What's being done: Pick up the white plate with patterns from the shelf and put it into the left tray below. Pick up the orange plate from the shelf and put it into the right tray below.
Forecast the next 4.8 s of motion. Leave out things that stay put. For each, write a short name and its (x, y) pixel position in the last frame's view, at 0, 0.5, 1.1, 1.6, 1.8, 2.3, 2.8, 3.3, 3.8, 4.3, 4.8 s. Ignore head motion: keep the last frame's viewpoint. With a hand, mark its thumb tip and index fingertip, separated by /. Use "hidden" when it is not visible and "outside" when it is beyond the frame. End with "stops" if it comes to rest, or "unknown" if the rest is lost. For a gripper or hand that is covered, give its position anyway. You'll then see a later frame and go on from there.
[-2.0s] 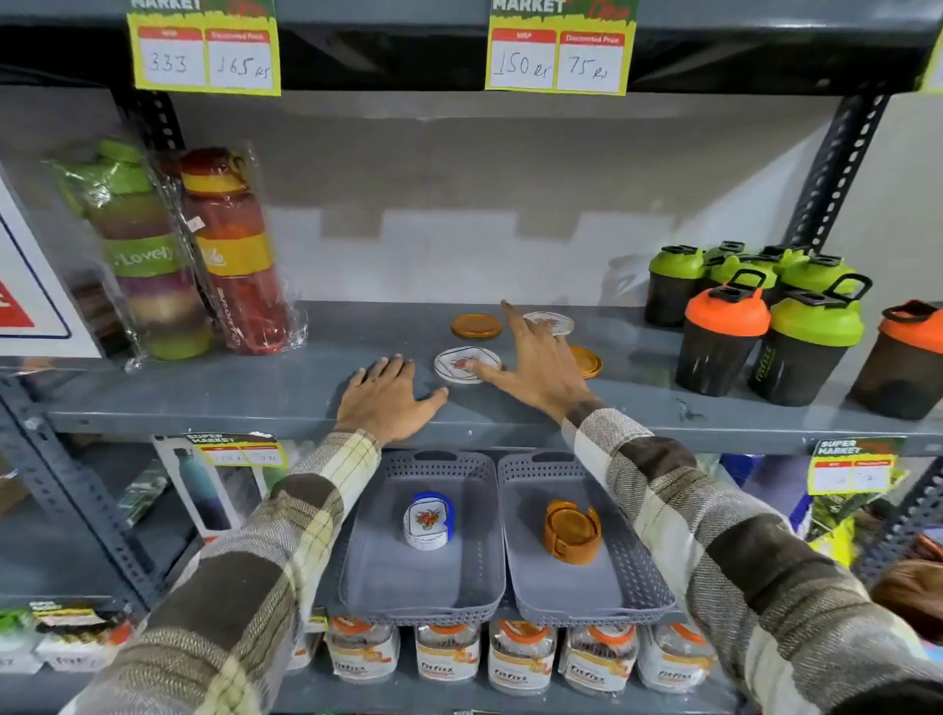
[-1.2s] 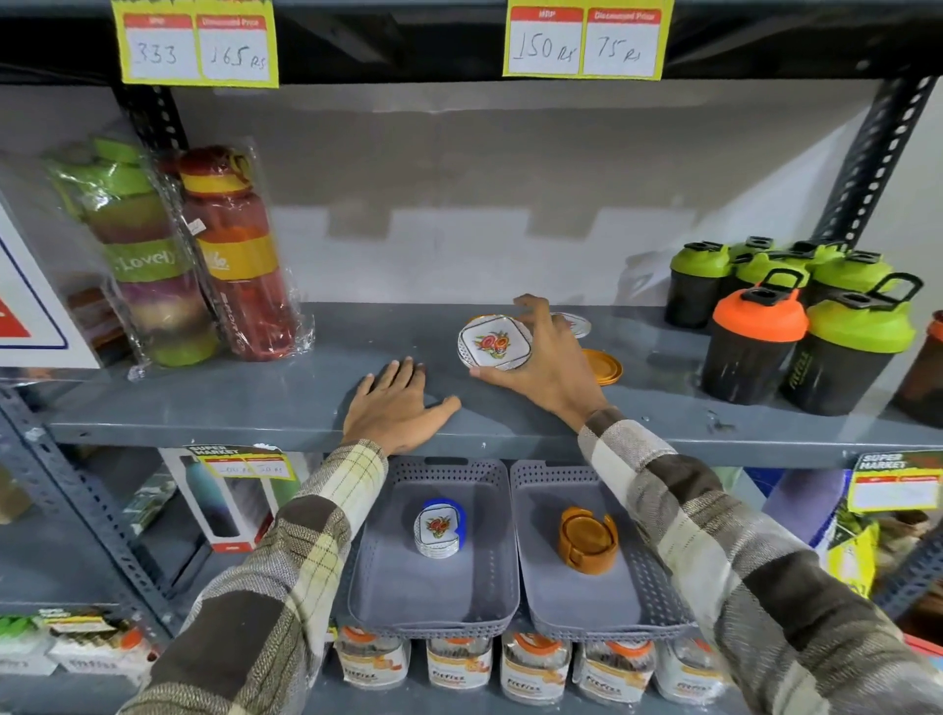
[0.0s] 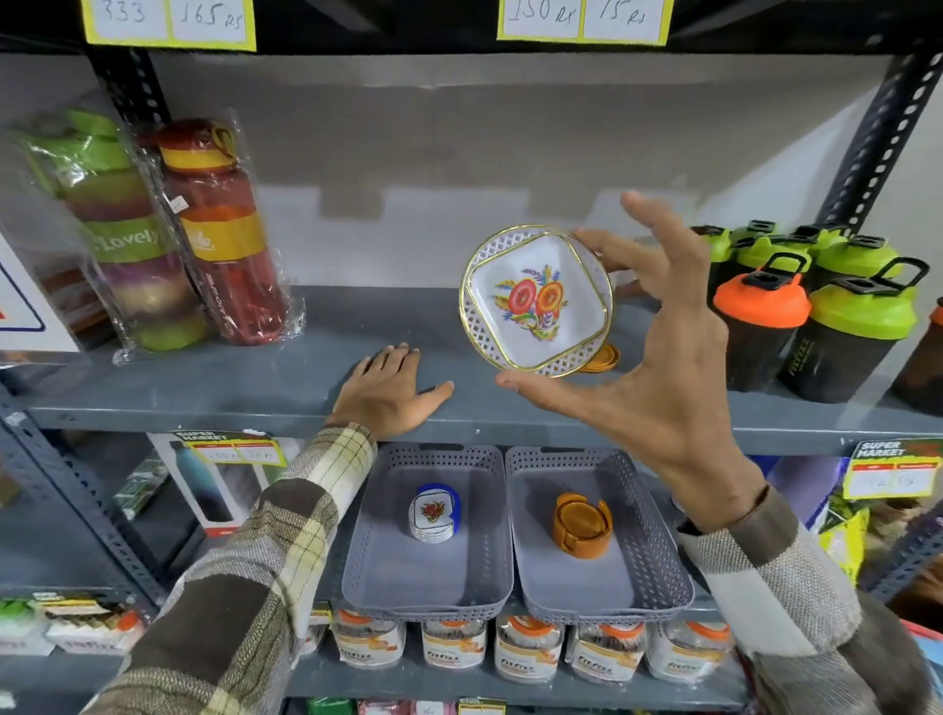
white floral plate: (535, 301) (465, 530) (421, 524) (418, 522) (423, 518) (432, 511) stops
round orange plate: (598, 358) (598, 358) (598, 358) (598, 358) (598, 358) (598, 358) (598, 358) (598, 358) (598, 358) (598, 358) (585, 338)
right hand: (502, 378)/(617, 216) (457, 565)/(501, 490) (401, 544)/(442, 505) (401, 537)/(433, 501) (403, 539)/(439, 487) (411, 530)/(440, 488) (410, 519)/(438, 460) (482, 473)/(503, 408) (572, 319)/(656, 215) (556, 347)/(628, 265) (554, 360)/(614, 285)

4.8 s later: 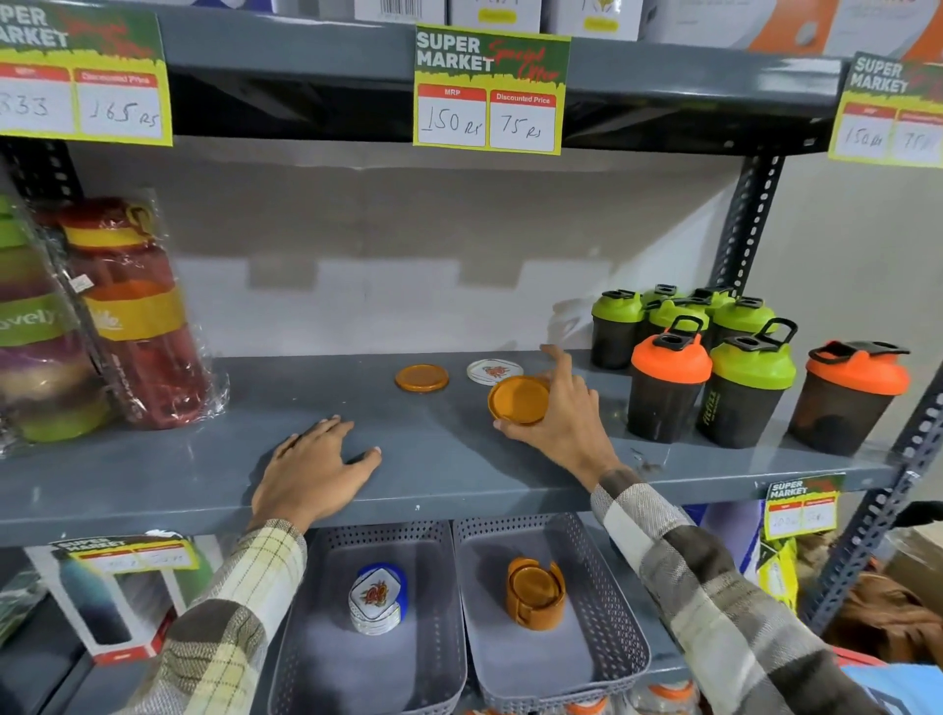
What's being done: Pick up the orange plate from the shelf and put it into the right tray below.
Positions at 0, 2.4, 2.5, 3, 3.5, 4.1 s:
round orange plate: (520, 401) (565, 484) (558, 516) (541, 598) (531, 586) (530, 579)
right hand: (492, 425)/(543, 349) (522, 564)/(593, 414) (518, 587)/(582, 464) (516, 624)/(554, 576) (511, 598)/(555, 569) (510, 594)/(549, 564)

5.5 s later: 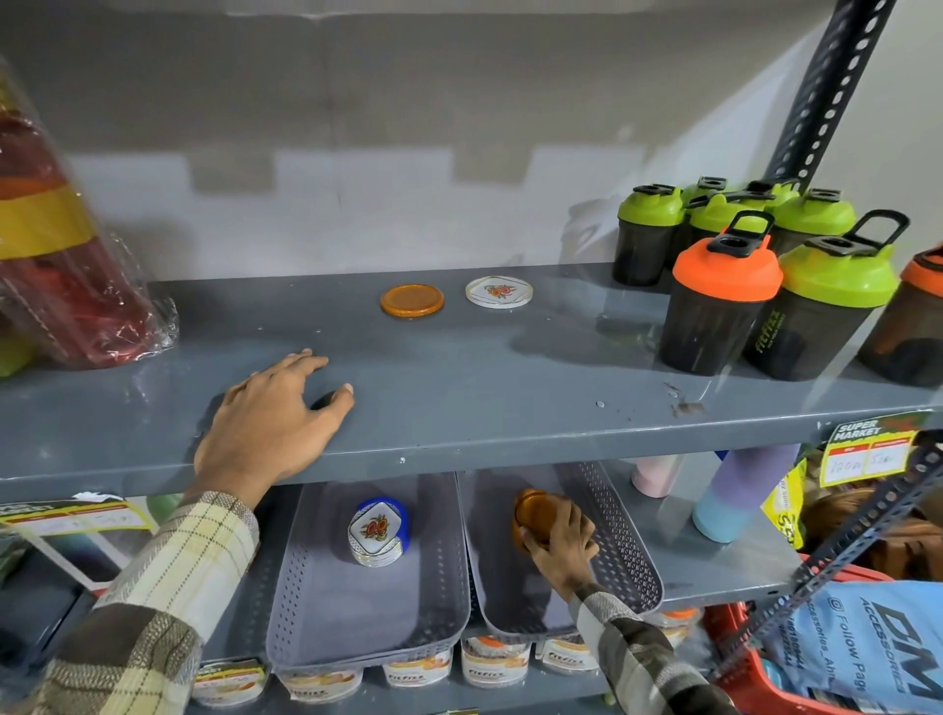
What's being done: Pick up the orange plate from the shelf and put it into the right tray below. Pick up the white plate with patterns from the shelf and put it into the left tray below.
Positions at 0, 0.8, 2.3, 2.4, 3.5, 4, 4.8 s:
white floral plate: (500, 292) (500, 292) (493, 284) (492, 277) (457, 196) (372, 550) (357, 542)
right hand: (519, 535)/(549, 506) (512, 560)/(534, 484) (469, 296)/(518, 239) (466, 289)/(516, 225) (372, 363)/outside (329, 682)/(417, 454) (329, 575)/(371, 515)

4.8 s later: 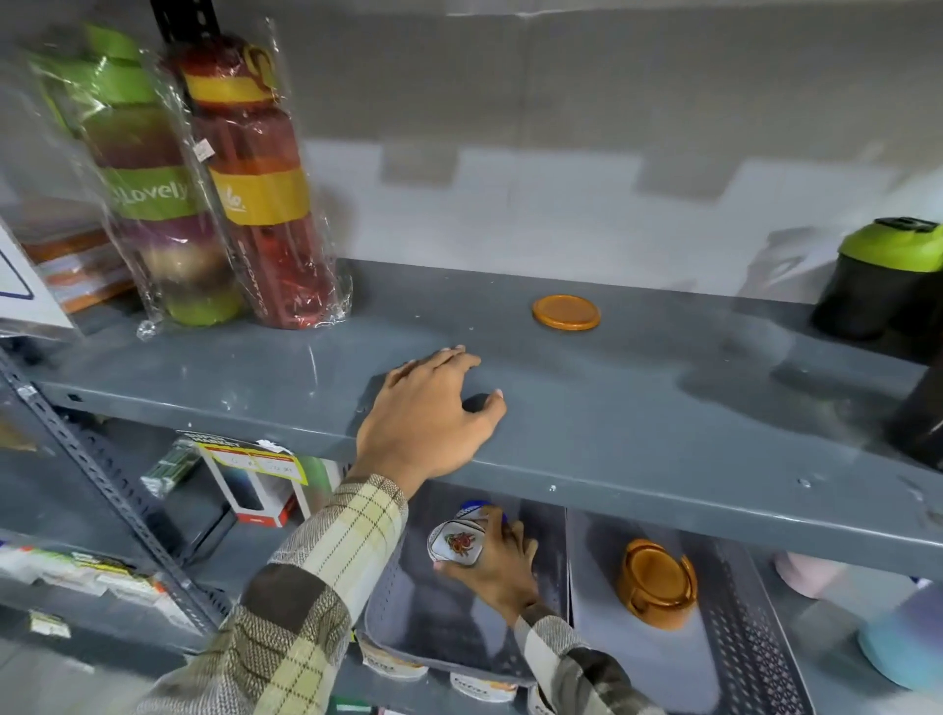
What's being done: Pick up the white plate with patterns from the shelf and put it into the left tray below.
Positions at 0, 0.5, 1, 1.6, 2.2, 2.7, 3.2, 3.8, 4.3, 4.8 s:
white floral plate: (458, 541) (455, 538) (455, 539) (455, 513) (440, 527) (431, 546) (452, 533) stops
right hand: (431, 568)/(477, 519) (434, 569)/(463, 523) (418, 573)/(485, 495) (446, 557)/(484, 501) (447, 585)/(442, 562) (427, 598)/(432, 586) (443, 582)/(453, 573) (442, 591)/(464, 574) (428, 553)/(462, 539) (433, 551)/(470, 553)

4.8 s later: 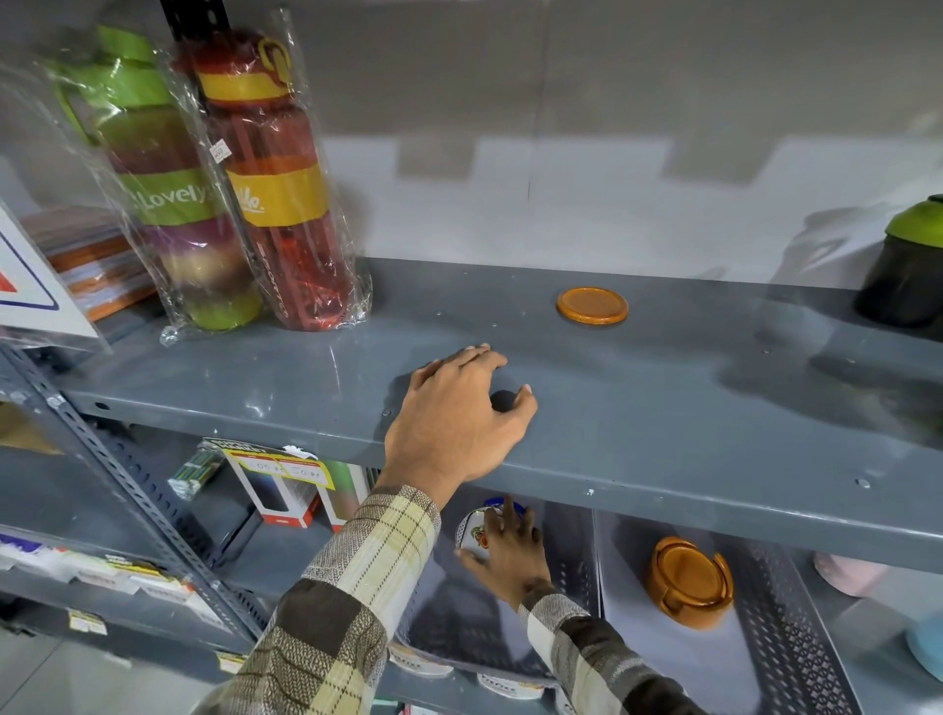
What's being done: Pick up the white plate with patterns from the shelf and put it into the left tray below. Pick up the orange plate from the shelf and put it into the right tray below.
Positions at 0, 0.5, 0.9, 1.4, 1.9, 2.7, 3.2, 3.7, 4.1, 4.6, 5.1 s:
right hand: (459, 552)/(496, 552) (459, 561)/(493, 547) (467, 560)/(491, 544) (467, 561)/(491, 538) (449, 562)/(483, 515) (454, 550)/(496, 489) (497, 633)/(518, 529) (602, 360)/(657, 252) (567, 317)/(613, 254) (566, 311)/(606, 269) (576, 331)/(630, 263)

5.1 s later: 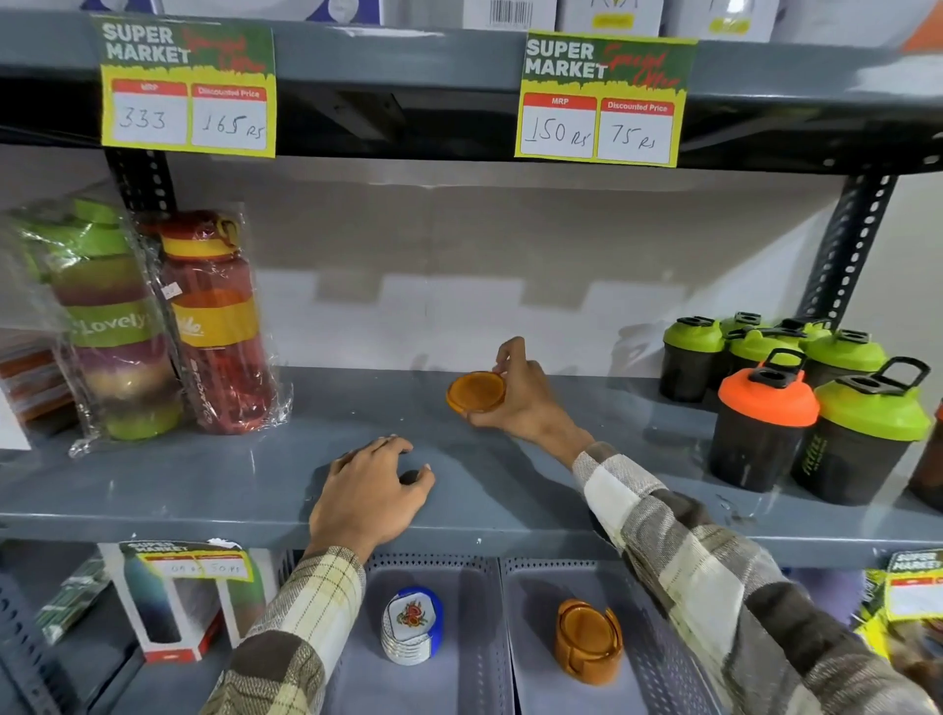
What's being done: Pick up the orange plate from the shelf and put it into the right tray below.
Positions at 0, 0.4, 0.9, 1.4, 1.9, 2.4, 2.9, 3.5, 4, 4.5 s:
round orange plate: (477, 394) (542, 387) (623, 412) (598, 552) (579, 654) (590, 624) (589, 625) (583, 624) (585, 626) (591, 626)
right hand: (464, 419)/(497, 367) (517, 442)/(606, 360) (580, 489)/(720, 415) (572, 623)/(674, 528) (566, 683)/(612, 643) (578, 653)/(613, 620) (565, 661)/(602, 605) (581, 681)/(561, 603) (576, 679)/(566, 603) (434, 630)/(461, 572)

